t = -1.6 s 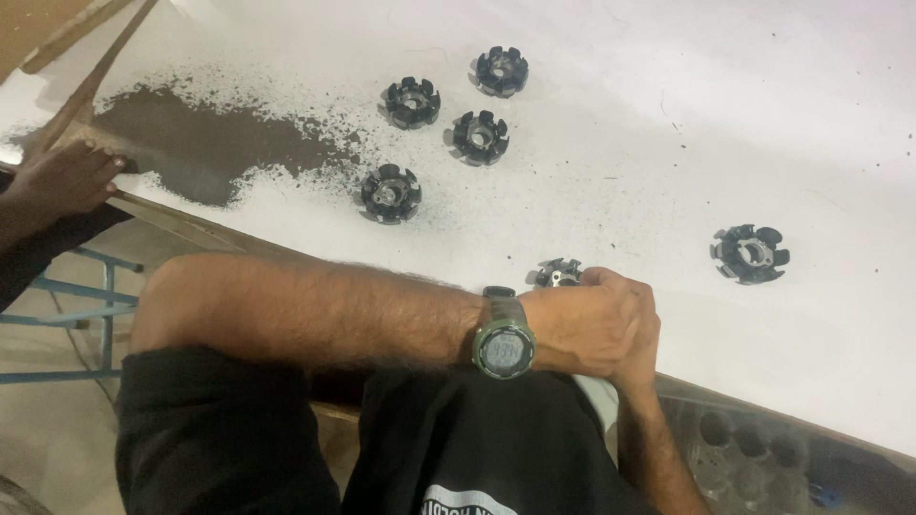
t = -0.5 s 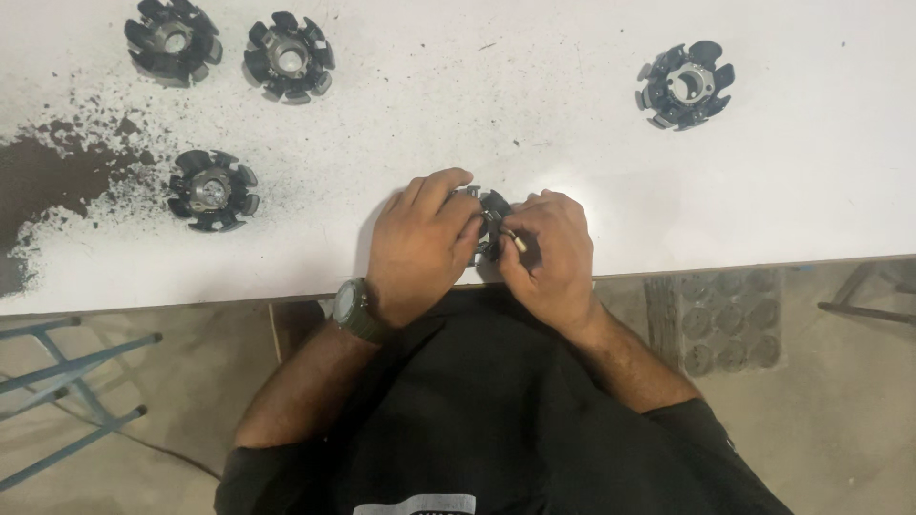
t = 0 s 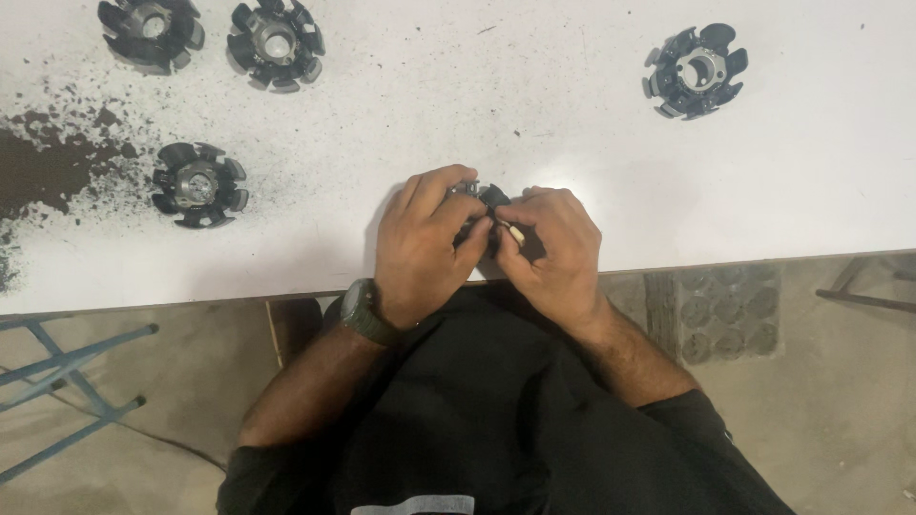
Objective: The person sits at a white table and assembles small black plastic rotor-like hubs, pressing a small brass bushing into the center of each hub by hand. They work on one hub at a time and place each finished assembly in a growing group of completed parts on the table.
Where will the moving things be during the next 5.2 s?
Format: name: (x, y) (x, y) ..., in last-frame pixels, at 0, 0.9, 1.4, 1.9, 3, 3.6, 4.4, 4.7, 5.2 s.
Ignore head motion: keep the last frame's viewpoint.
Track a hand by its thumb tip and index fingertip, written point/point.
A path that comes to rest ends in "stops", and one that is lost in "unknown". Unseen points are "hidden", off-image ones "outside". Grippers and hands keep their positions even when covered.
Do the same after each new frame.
black toothed hub with metal center: (478, 220) (480, 221) (474, 223) (474, 226) (480, 234) (481, 235) (489, 233) (498, 225) (639, 131)
black toothed hub with metal center: (199, 185) (199, 185) (199, 185) (199, 185) (199, 185) (199, 185) (199, 185) (199, 185) (246, 176)
small brass-tipped hand tool: (512, 232) (506, 226) (523, 229) (520, 232) (517, 244) (513, 249) (507, 246) (523, 234) (615, 185)
left hand: (482, 224)/(476, 210) (479, 219)/(470, 206) (472, 219)/(459, 198) (464, 218)/(465, 195) (464, 218)/(462, 205) (460, 236)/(462, 210) (463, 236)/(461, 215) (435, 241)/(435, 225) (290, 201)/(191, 112)
right hand: (500, 227)/(505, 212) (501, 227)/(503, 216) (512, 222)/(519, 212) (508, 226)/(517, 212) (502, 235)/(510, 224) (498, 242)/(502, 231) (496, 239)/(495, 230) (524, 224)/(524, 216) (610, 187)/(625, 176)

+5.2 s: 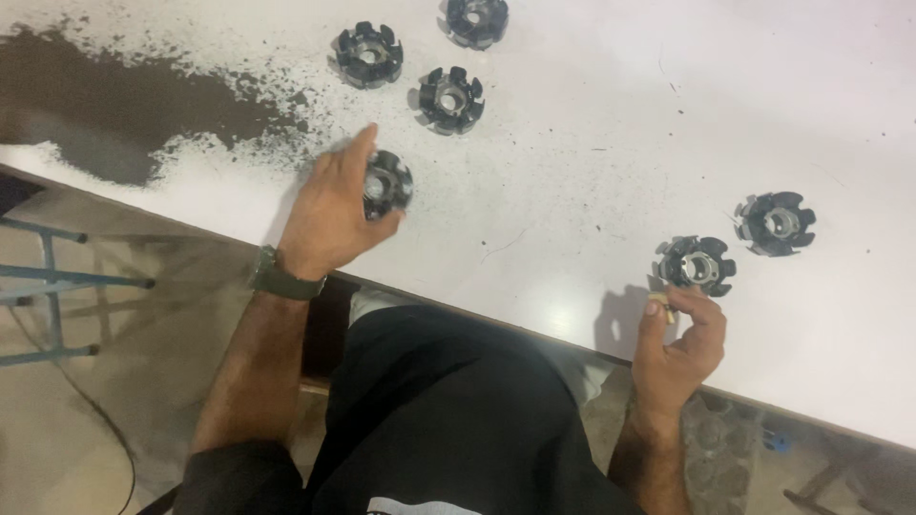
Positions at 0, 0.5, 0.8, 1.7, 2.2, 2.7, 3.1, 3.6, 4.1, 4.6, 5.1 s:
black toothed hub with metal center: (378, 186) (539, 299) (525, 298) (525, 305) (524, 302) (525, 300) (519, 297) (521, 303) (522, 307) (525, 309) (539, 306)
small brass-tipped hand tool: (663, 303) (582, 315) (569, 320) (556, 324) (558, 326) (557, 321) (562, 314) (561, 313) (547, 325) (544, 327) (558, 315)
left hand: (399, 218)/(372, 127) (530, 329)/(563, 287) (530, 304)/(524, 287) (530, 308)/(526, 297) (522, 300)/(522, 292) (522, 288)/(515, 280) (521, 292)/(518, 273) (509, 303)/(520, 284) (515, 292)/(516, 281) (509, 316)/(510, 292) (511, 305)/(515, 284)
right hand: (657, 304)/(673, 299) (573, 310)/(589, 299) (559, 315)/(573, 306) (546, 318)/(558, 308) (546, 318)/(559, 309) (552, 316)/(562, 308) (554, 306)/(566, 296) (551, 308)/(562, 298) (534, 320)/(546, 311) (534, 320)/(544, 312) (553, 313)/(558, 303)

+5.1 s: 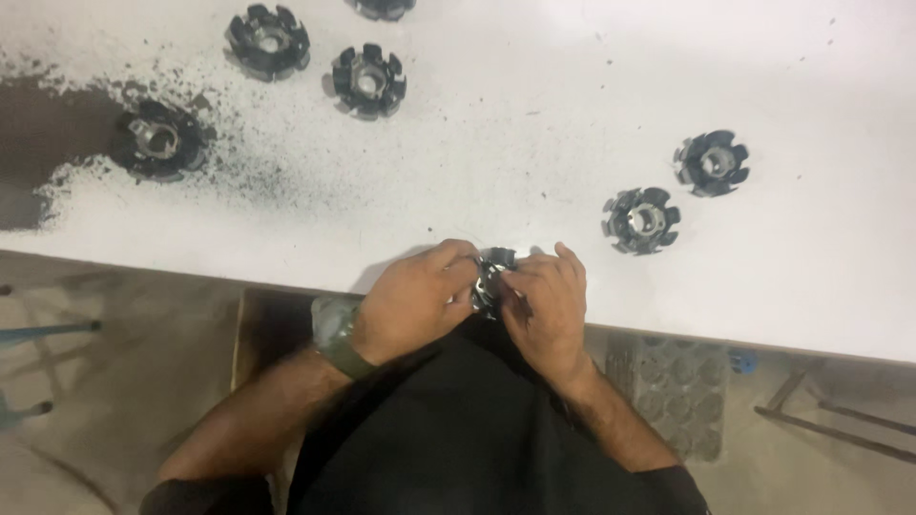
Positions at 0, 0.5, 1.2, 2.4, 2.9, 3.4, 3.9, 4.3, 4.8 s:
black toothed hub with metal center: (494, 282) (640, 241) (628, 245) stops
black toothed hub with metal center: (368, 82) (410, 155) (463, 282) (452, 280) (454, 276) (454, 274) (450, 275) (450, 275) (458, 282)
small brass-tipped hand tool: (514, 288) (655, 260) (511, 290) (486, 294) (489, 293) (487, 289) (492, 281) (491, 280) (487, 296)
left hand: (467, 285)/(467, 263) (433, 196)/(427, 110) (466, 286)/(460, 262) (451, 285)/(450, 272) (453, 275)/(449, 268) (454, 274)/(450, 269) (450, 267)/(441, 248) (438, 270)/(443, 250) (446, 267)/(447, 253)
right hand: (510, 286)/(511, 276) (640, 255)/(657, 250) (499, 288)/(510, 277) (476, 293)/(482, 277) (478, 291)/(484, 277) (480, 287)/(482, 276) (483, 275)/(489, 264) (480, 277)/(487, 266) (474, 290)/(480, 280)

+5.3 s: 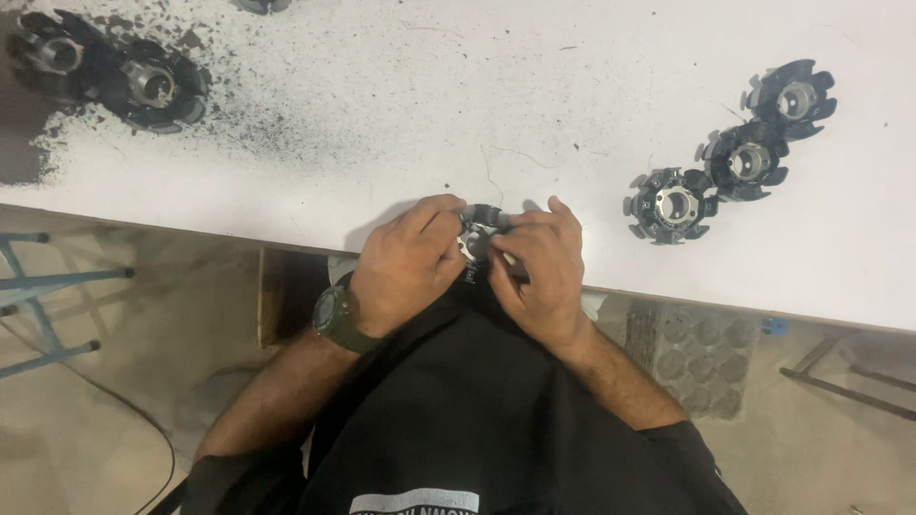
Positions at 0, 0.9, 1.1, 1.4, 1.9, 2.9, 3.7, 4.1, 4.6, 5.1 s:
black toothed hub with metal center: (479, 243) (611, 205) (635, 202) (683, 185) (697, 184) stops
black toothed hub with metal center: (157, 87) (176, 72) (323, 138) (482, 231) (483, 226) (478, 223) stops
small brass-tipped hand tool: (505, 256) (641, 201) (665, 198) (712, 182) (528, 251) (514, 240) stops
left hand: (452, 241)/(454, 228) (244, 87)/(136, 33) (382, 183)/(310, 69) (492, 269)/(510, 166) (485, 234)/(477, 216) stops
right hand: (493, 252)/(498, 242) (632, 202)/(648, 193) (655, 197)/(672, 193) (703, 183)/(723, 176) (519, 246)/(529, 234) (505, 238)/(509, 221) (506, 240)/(512, 225) stops

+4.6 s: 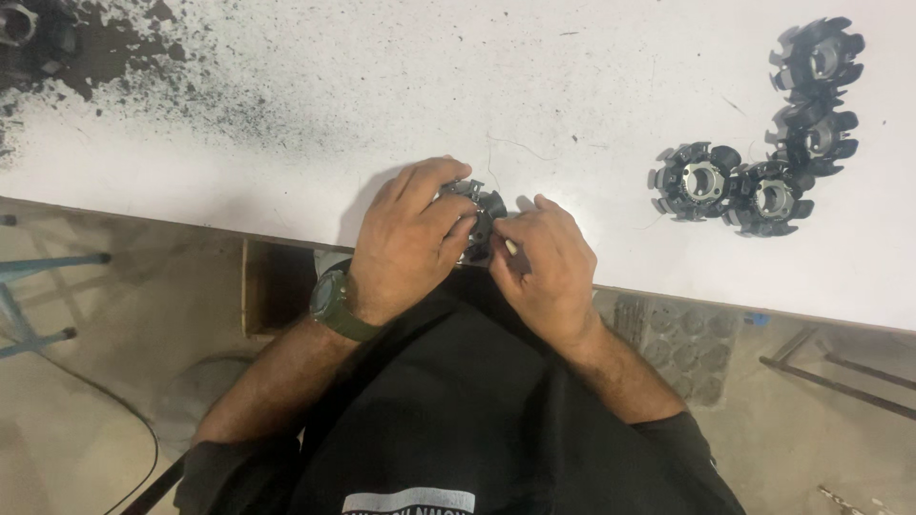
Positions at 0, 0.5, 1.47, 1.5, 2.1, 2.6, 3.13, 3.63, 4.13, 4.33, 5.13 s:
black toothed hub with metal center: (467, 222) (468, 224) (465, 224) (461, 224) (466, 225) (474, 230) (477, 231) (481, 231) (586, 183) (621, 160) (638, 154)
black toothed hub with metal center: hidden hidden hidden hidden hidden hidden hidden hidden outside outside (497, 225)
small brass-tipped hand tool: (507, 243) (513, 240) (524, 241) (529, 239) (514, 228) (512, 238) (501, 241) (500, 238) (578, 227) (618, 207) (550, 226)
left hand: (467, 223)/(466, 211) (474, 222)/(467, 214) (446, 208)/(428, 196) (443, 210)/(425, 197) (453, 216)/(450, 195) (461, 215)/(463, 201) (451, 223)/(448, 211) (457, 231)/(450, 221) outside outside (498, 220)/(483, 218)
right hand: (495, 238)/(501, 224) (500, 235)/(507, 222) (508, 230)/(518, 220) (511, 228)/(521, 219) (501, 225)/(510, 213) (497, 232)/(505, 222) (490, 237)/(494, 228) (492, 235)/(494, 228) (570, 224)/(579, 214) (605, 203)/(614, 192) (536, 224)/(549, 210)

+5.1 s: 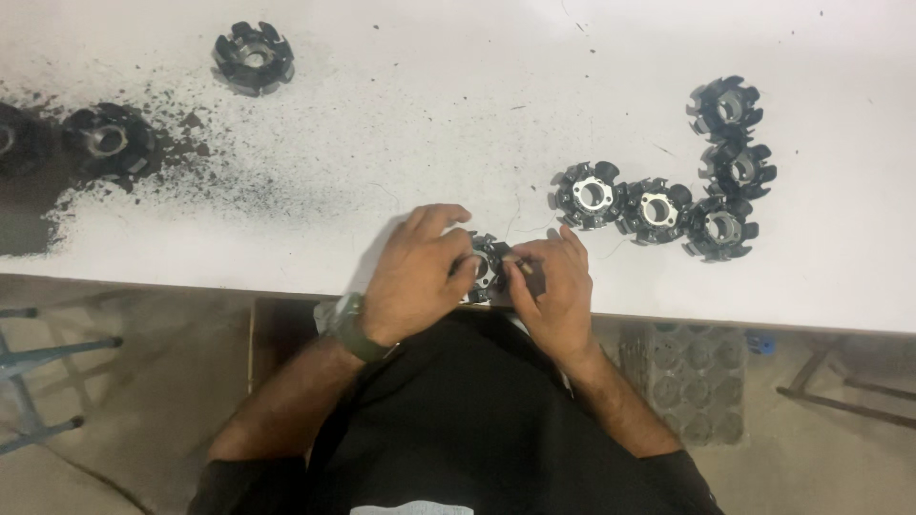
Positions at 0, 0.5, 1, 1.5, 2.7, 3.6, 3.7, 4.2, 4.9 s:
small brass-tipped hand tool: (522, 265) (523, 277) (514, 293) (511, 290) (516, 280) (515, 270) (513, 269) (503, 289) (515, 278)
left hand: (477, 264)/(464, 264) (484, 292)/(487, 258) (477, 278)/(475, 264) (482, 278)/(477, 270) (476, 270)/(468, 249) (468, 273)/(471, 261) (470, 273)/(472, 260) (466, 268)/(466, 255) (458, 272)/(453, 255)
right hand: (511, 264)/(519, 251) (509, 273)/(520, 258) (503, 290)/(511, 279) (503, 289)/(510, 276) (508, 275)/(514, 263) (504, 272)/(511, 256) (504, 271)/(509, 256) (492, 289)/(499, 276) (511, 275)/(511, 265)

